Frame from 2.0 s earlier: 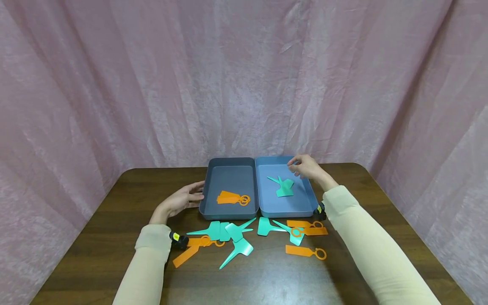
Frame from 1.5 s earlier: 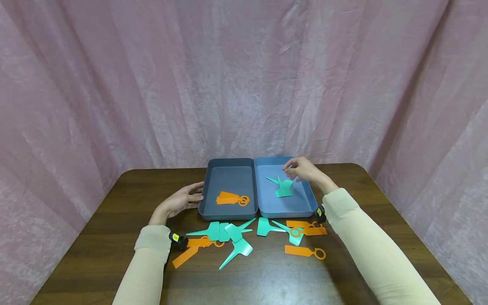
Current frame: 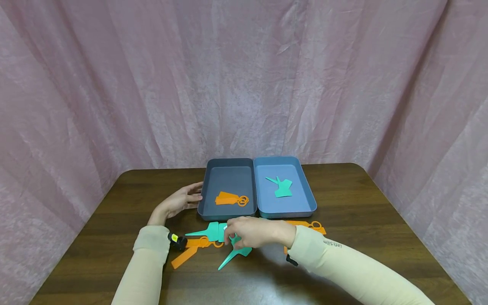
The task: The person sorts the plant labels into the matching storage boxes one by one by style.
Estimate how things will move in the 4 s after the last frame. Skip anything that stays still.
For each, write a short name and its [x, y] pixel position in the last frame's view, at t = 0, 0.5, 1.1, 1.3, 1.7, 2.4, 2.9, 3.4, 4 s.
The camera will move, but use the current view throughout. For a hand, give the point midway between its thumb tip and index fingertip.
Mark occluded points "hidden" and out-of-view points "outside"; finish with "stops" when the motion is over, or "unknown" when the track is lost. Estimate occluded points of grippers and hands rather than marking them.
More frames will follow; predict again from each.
mint green T-shaped plant label: [242, 250] [234, 252] [236, 256] [236, 255] [236, 257] [253, 241] [262, 225] [274, 202] [287, 193]
right hand: [229, 247] [230, 258] [234, 259] [234, 259] [234, 258] [237, 234] [247, 217] [262, 194] [277, 183]

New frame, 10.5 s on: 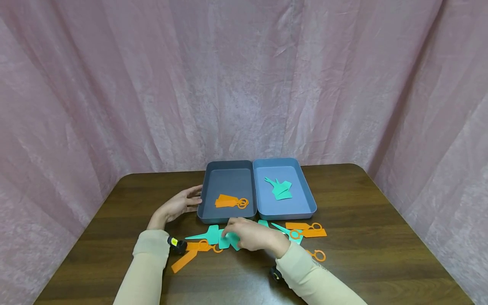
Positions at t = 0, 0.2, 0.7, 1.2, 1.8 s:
mint green T-shaped plant label: [234, 241] [234, 242] [235, 243] [235, 224] [255, 204]
right hand: [228, 241] [228, 242] [230, 240] [233, 218] [253, 198]

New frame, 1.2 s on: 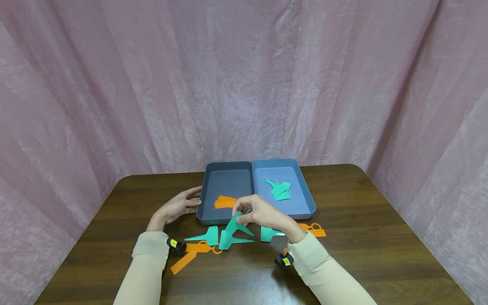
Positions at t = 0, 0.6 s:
mint green T-shaped plant label: [235, 225] [255, 205]
right hand: [232, 219] [252, 199]

